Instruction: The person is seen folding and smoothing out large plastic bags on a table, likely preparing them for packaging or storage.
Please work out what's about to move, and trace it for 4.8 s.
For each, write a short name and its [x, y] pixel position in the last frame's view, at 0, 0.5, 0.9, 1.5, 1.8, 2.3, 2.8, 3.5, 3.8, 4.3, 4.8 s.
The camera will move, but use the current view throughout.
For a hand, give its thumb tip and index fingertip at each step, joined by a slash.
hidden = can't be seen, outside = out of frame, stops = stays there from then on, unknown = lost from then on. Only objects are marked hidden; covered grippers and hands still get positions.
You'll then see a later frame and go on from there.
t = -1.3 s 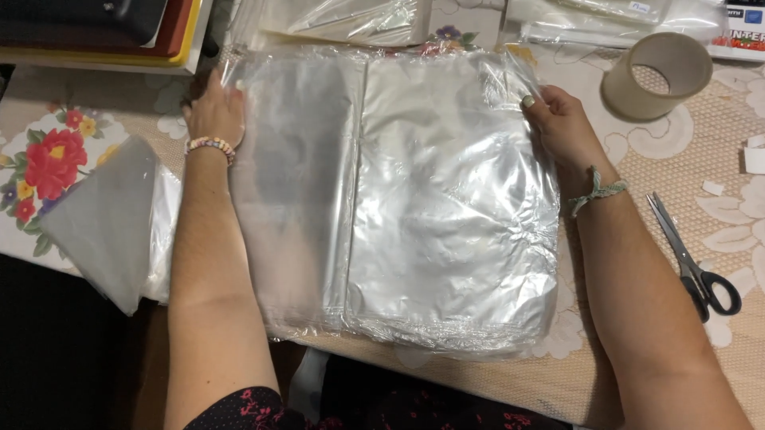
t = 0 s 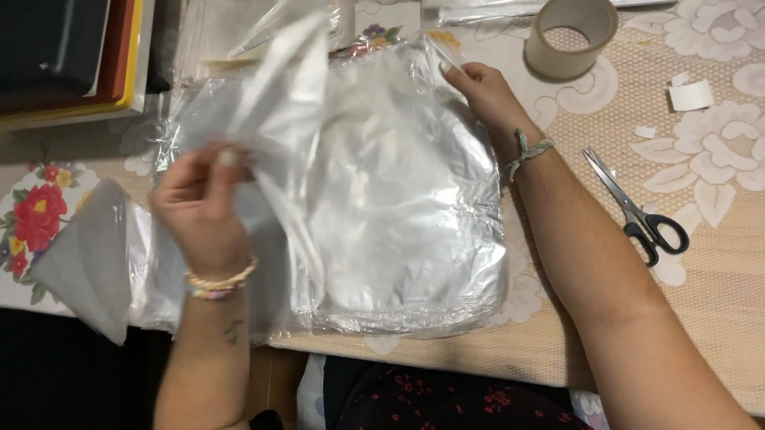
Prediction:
clear plastic bag: [281, 173] [209, 213] [205, 214] [226, 217] [264, 208] [352, 193] [378, 195] [370, 190] [262, 210] [241, 211] [219, 221]
left hand: [231, 150]/[231, 148] [98, 211]/[115, 203] [99, 182]/[113, 173] [138, 250]/[123, 206] [201, 301]/[199, 284] [435, 336]/[419, 281] [466, 289]/[460, 226] [346, 237]/[347, 230] [186, 278]/[185, 274] [169, 307]/[171, 309] [296, 317]/[301, 312]
right hand: [444, 66]/[463, 86] [440, 92]/[444, 83] [437, 90]/[442, 84] [439, 90]/[446, 85] [442, 92]/[447, 84] [442, 88]/[447, 80] [439, 92]/[443, 84] [442, 92]/[445, 82] [439, 93]/[446, 85] [443, 88]/[451, 78] [449, 85]/[453, 81]

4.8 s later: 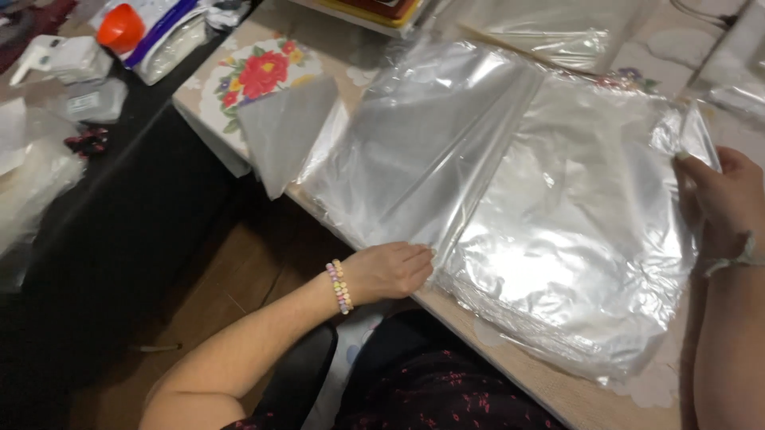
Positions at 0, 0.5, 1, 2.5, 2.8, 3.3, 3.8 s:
clear plastic bag: [418, 155] [422, 155] [407, 148] [410, 132] [413, 150] [427, 149] [442, 145]
left hand: [421, 268]/[430, 267] [341, 173]/[335, 161] [314, 187]/[306, 190] [331, 150]/[329, 144] [333, 189]/[323, 166] [359, 174]/[359, 158] [595, 336]/[613, 306]
right hand: [678, 158]/[682, 157] [678, 155]/[686, 154] [676, 158]/[678, 152] [675, 142]/[679, 151] [665, 157]/[677, 153] [694, 151]/[695, 167] [697, 149]/[692, 166]

